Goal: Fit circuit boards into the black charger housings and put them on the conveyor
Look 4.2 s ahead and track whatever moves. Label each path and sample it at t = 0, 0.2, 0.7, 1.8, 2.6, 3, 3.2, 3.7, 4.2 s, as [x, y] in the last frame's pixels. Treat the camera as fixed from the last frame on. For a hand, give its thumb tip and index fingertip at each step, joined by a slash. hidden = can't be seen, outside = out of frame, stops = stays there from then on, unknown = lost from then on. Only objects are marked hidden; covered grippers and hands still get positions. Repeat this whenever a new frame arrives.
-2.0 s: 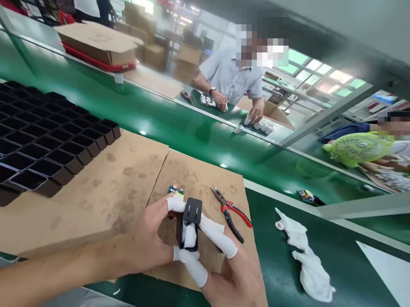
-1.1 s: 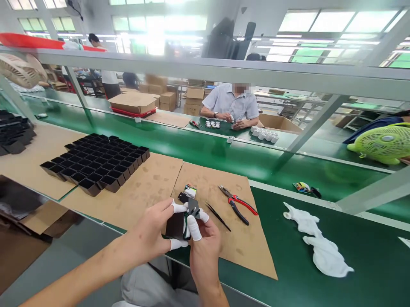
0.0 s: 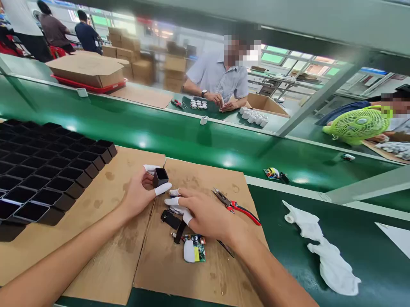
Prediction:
black charger housing: [161, 178] [160, 178] [169, 193] [123, 174] stops
black charger housing: hidden hidden hidden hidden [120, 247] [109, 255] [124, 295] [140, 280] [181, 283]
circuit board with plug cap: [177, 207] [182, 204] [201, 199] [208, 196] [207, 200] [208, 201] [211, 202] [206, 208] [221, 223]
left hand: [170, 184]/[160, 173] [170, 183]/[159, 171] [178, 204]/[170, 182] [93, 167]/[98, 155] [120, 237]/[133, 203] [125, 247]/[99, 241] [145, 279]/[136, 266] [148, 264]/[122, 278] outside/[177, 247]
right hand: [192, 213]/[174, 212] [189, 210]/[186, 207] [195, 203]/[195, 198] [205, 201]/[207, 191] [204, 204]/[205, 195] [205, 205]/[207, 194] [205, 210]/[208, 196] [205, 214]/[207, 199] [237, 246]/[216, 202]

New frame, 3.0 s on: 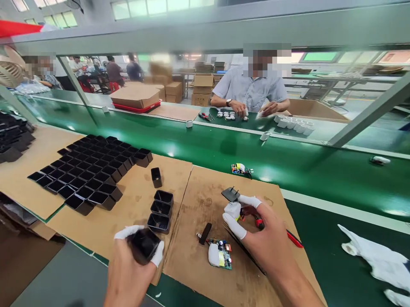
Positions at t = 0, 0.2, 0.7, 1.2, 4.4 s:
black charger housing: [143, 245] [157, 276] [169, 269] [205, 281] hidden
circuit board with plug cap: [234, 211] [237, 212] [234, 216] [250, 230] hidden
left hand: [156, 241]/[137, 231] [173, 269]/[166, 254] [176, 257]/[154, 262] outside/[202, 245] unknown
right hand: [231, 212]/[232, 202] [230, 217]/[233, 202] [229, 219]/[232, 205] [260, 245]/[241, 207] unknown

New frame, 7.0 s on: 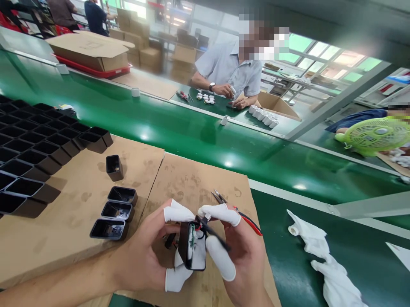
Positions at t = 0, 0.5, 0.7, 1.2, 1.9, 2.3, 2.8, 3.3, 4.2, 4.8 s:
black charger housing: [190, 246] [189, 247] [188, 246] [177, 217] [219, 211] [234, 224] [198, 205] [187, 207] [187, 210] [184, 205]
circuit board with plug cap: [196, 245] [194, 246] [193, 245] [185, 212] hidden hidden hidden hidden hidden hidden
black tweezers: hidden hidden hidden hidden hidden hidden [219, 256] [240, 226] [223, 233] [207, 225]
left hand: [190, 273]/[195, 223] [188, 270]/[196, 225] [189, 270]/[196, 227] [187, 236]/[174, 197] [221, 234]/[202, 211] [259, 256]/[211, 210] [212, 226]/[182, 189] [193, 216]/[173, 194] [191, 221]/[181, 195] [183, 211]/[185, 191]
right hand: [198, 231]/[202, 212] [197, 229]/[194, 220] [197, 229]/[196, 218] [175, 245]/[177, 225] [239, 223]/[219, 199] [254, 242]/[227, 207] [210, 227]/[214, 231] [222, 214]/[217, 217] [212, 226]/[205, 235] [197, 221]/[197, 234]

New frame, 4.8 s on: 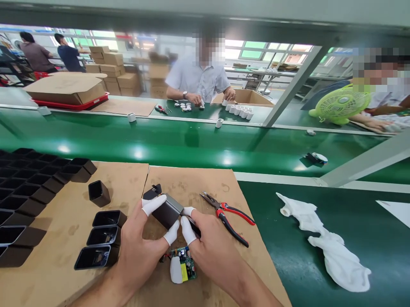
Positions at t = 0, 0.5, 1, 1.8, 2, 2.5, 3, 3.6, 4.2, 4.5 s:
black tweezers: [193, 225] [191, 229] [191, 230] [204, 217] [206, 217] [201, 225] [199, 227] [198, 231] [195, 228] [201, 210]
left hand: [169, 218]/[166, 198] [167, 218]/[158, 195] [167, 219]/[156, 195] [174, 218]/[162, 192] [173, 218]/[162, 192] [173, 219]/[162, 193] [172, 220]/[160, 193] [170, 222]/[160, 199] [169, 218]/[153, 194] [169, 211]/[155, 190]
right hand: [186, 224]/[187, 237] [180, 226]/[180, 237] [179, 229]/[177, 237] [196, 218]/[199, 231] [198, 213]/[193, 227] [190, 222]/[191, 238] [190, 225]/[186, 235] [186, 224]/[185, 234] [187, 226]/[176, 225] [200, 212]/[194, 216]

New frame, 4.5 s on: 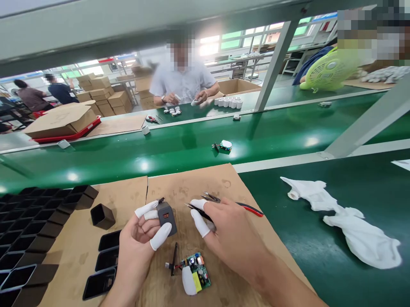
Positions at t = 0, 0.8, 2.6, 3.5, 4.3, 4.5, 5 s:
black charger housing: [167, 219] [181, 210] [266, 305] [257, 293] [252, 289] stops
black tweezers: [202, 212] hidden [200, 233] stops
left hand: [169, 221]/[154, 202] [163, 237]/[174, 218] unknown
right hand: [202, 214]/[196, 220] [184, 230]/[183, 217] outside outside/[260, 300] outside/[252, 296] outside/[254, 294] outside/[253, 285]

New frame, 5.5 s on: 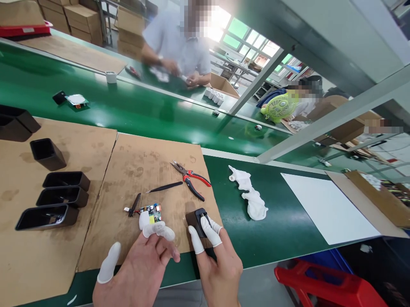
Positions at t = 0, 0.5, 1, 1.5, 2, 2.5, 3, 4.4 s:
left hand: [117, 234]/[148, 229] [123, 233]/[148, 230] [127, 238]/[152, 234] [131, 241]/[156, 236] [132, 242]/[157, 236] [128, 244]/[157, 236] [126, 245]/[156, 229] [128, 242]/[156, 228]
right hand: [199, 234]/[197, 220] [204, 236]/[201, 222] [209, 235]/[203, 223] [211, 241]/[205, 227] [207, 235]/[205, 223] [207, 230]/[205, 225] [206, 226]/[205, 227] [202, 238]/[200, 223]

